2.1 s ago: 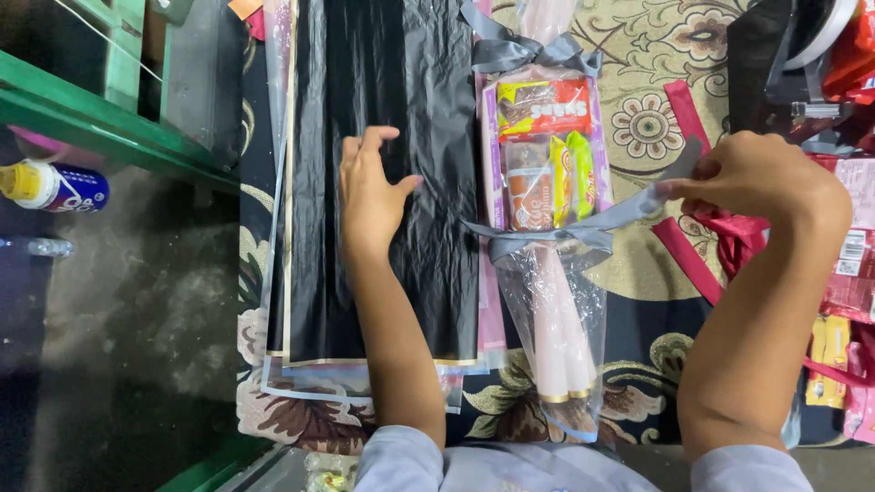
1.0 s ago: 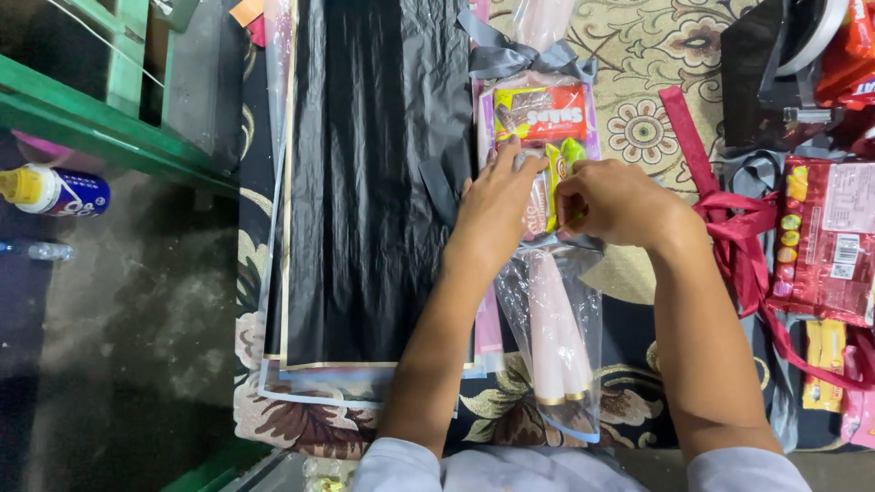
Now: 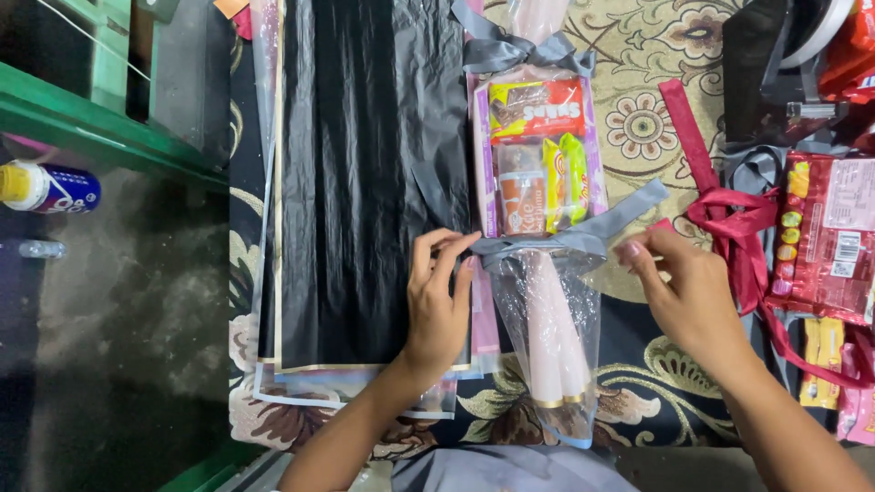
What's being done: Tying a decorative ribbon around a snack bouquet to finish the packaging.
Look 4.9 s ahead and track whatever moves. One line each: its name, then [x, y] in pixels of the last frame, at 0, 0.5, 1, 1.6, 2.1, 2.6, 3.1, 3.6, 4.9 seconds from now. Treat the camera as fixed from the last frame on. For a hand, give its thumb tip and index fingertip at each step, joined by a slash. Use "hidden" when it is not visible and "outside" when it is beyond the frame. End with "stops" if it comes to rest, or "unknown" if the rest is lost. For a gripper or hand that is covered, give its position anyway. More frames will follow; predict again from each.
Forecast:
left hand: [464, 258]/[476, 235] [444, 254]/[445, 255] [381, 279]/[385, 279] [556, 317]/[542, 294] [540, 309]/[531, 291] [516, 283]/[503, 264] [486, 253]/[485, 266] [465, 268]/[459, 262] [538, 256]/[555, 250]
right hand: [629, 246]/[618, 257] [645, 244]/[637, 237] [695, 259]/[684, 246] [541, 285]/[537, 299] [548, 292]/[535, 292] [582, 270]/[585, 253] [629, 255]/[610, 250] [631, 278]/[620, 262] [570, 258]/[554, 247]

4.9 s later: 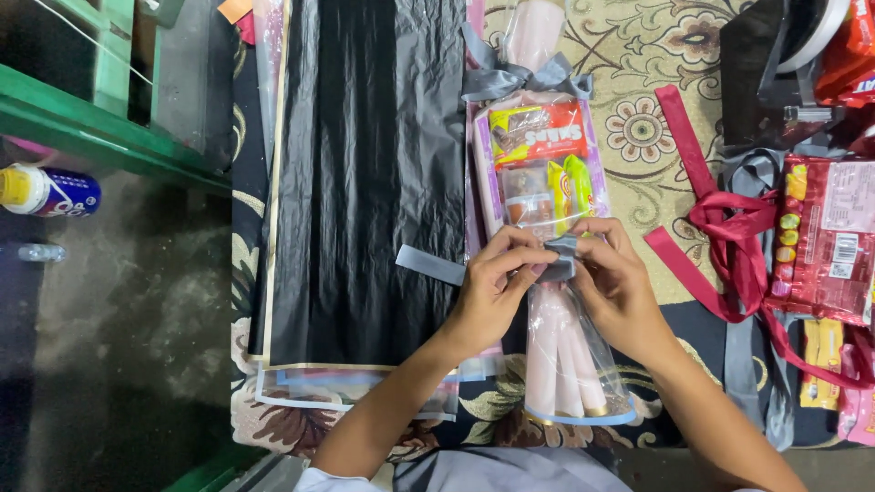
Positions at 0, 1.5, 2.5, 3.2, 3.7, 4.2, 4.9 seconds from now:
cellophane-wrapped snack bouquet: [541, 180] [544, 182] [543, 182] [539, 146] stops
gray satin ribbon: [555, 260] [551, 265] [548, 280] [542, 311] stops
left hand: [541, 260]/[558, 254] [539, 266]/[535, 275] [447, 258]/[470, 286] [474, 275]/[455, 236] [551, 344]/[505, 282] [552, 232]/[581, 206] [526, 265]/[510, 233]
right hand: [573, 262]/[557, 251] [573, 252]/[563, 277] [653, 266]/[659, 265] [608, 270]/[573, 253] [605, 321]/[586, 279] [564, 363]/[553, 355] [595, 332]/[612, 272]

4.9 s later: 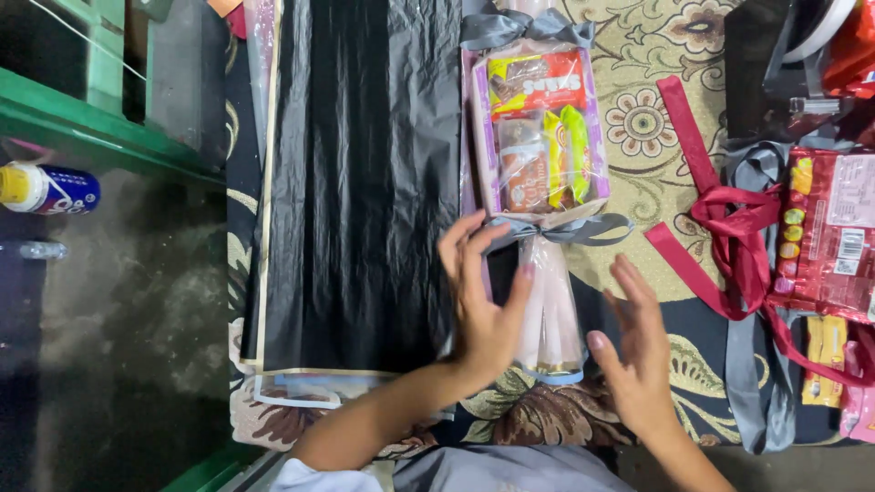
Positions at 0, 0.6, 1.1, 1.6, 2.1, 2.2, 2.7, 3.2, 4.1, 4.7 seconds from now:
cellophane-wrapped snack bouquet: [539, 137] [543, 161] [547, 212] [548, 206] [552, 212] stops
left hand: [524, 264]/[507, 231] [508, 224]/[479, 170] [489, 146]/[483, 135] [494, 69]/[494, 48] [527, 106]/[516, 40] [526, 89]/[510, 37] [506, 114]/[505, 112] [529, 110]/[524, 68] [581, 121]/[484, 40] [577, 131]/[511, 63]
right hand: [595, 331]/[613, 269] [622, 209]/[614, 188] [606, 142]/[613, 123] [570, 65]/[552, 50] [548, 69]/[553, 63] [555, 59]/[563, 61] [580, 99]/[583, 77] [575, 114]/[571, 60] [560, 33]/[553, 57] [527, 48]/[526, 51]

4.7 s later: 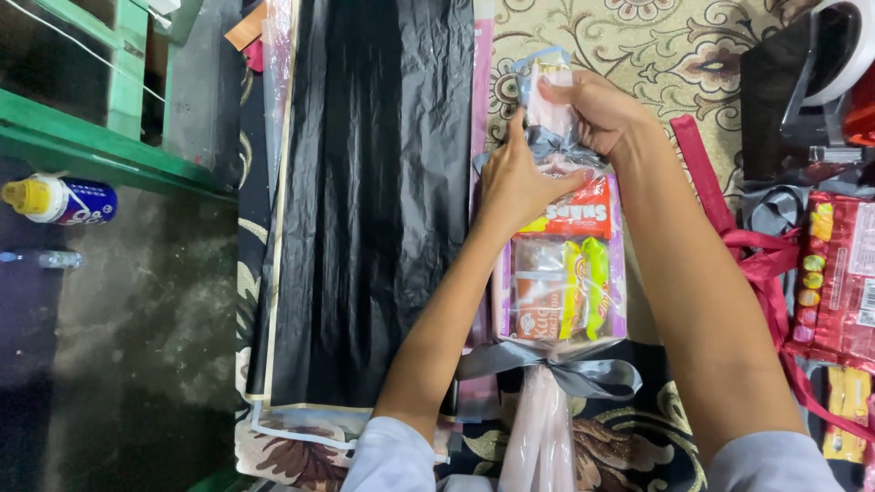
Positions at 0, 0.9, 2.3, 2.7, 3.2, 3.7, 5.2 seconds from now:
cellophane-wrapped snack bouquet: [562, 254] [560, 257] [562, 272] [563, 266] [562, 261] [561, 254] [572, 254]
gray satin ribbon: [545, 359] [545, 359] [545, 359] [545, 359] [552, 367] [551, 353] [564, 350]
left hand: [585, 177]/[519, 107] [548, 173]/[541, 112] [537, 297]/[532, 237] [527, 371]/[518, 331] [536, 400]/[519, 357] [513, 366]/[524, 357] [515, 319]/[490, 269]
right hand: [535, 91]/[534, 93] [561, 109]/[582, 40] [582, 321]/[583, 261] [621, 368]/[627, 339] [579, 393]/[565, 365] [608, 405]/[571, 363] [645, 306]/[638, 269]

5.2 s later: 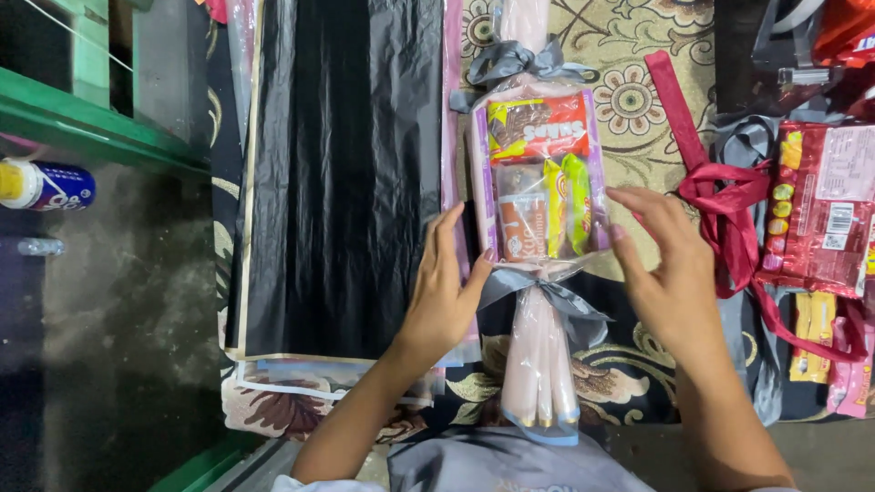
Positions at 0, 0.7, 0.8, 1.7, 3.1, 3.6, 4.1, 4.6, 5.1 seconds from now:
cellophane-wrapped snack bouquet: [540, 178] [537, 177] [540, 176] [530, 187] [530, 187] [530, 187] [519, 189] [523, 256] [532, 250]
gray satin ribbon: [539, 283] [539, 283] [539, 283] [539, 283] [494, 307] [489, 390] stops
left hand: [489, 252]/[463, 203] [503, 233]/[476, 194] [504, 233]/[475, 190] [507, 314]/[480, 273] [491, 349]/[452, 316] [529, 391]/[459, 340] [523, 365]/[563, 318] [572, 309]/[560, 245] [570, 311]/[561, 249]
right hand: [614, 230]/[607, 193] [575, 206]/[586, 173] [573, 211]/[585, 170] [596, 356]/[584, 289] [529, 297]/[516, 259] [499, 235]/[474, 210] [479, 131]/[489, 75] [528, 68]/[522, 69] [555, 5]/[544, 13]

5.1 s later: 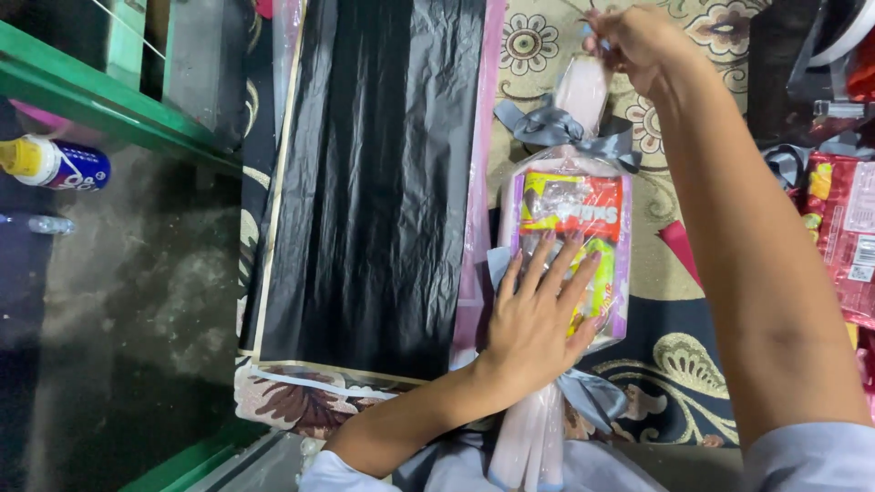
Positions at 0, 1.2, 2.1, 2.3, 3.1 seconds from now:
cellophane-wrapped snack bouquet: [566, 253] [568, 247] [567, 247] [570, 233] [585, 230]
left hand: [600, 316]/[596, 254] [556, 149]/[572, 150] [574, 119]/[542, 113] [539, 103]/[505, 73] [532, 258]/[500, 220]
right hand: [599, 18]/[587, 25] [576, 20]/[581, 49] [579, 100]/[592, 84] [599, 75]/[668, 31] [608, 244]/[638, 203]

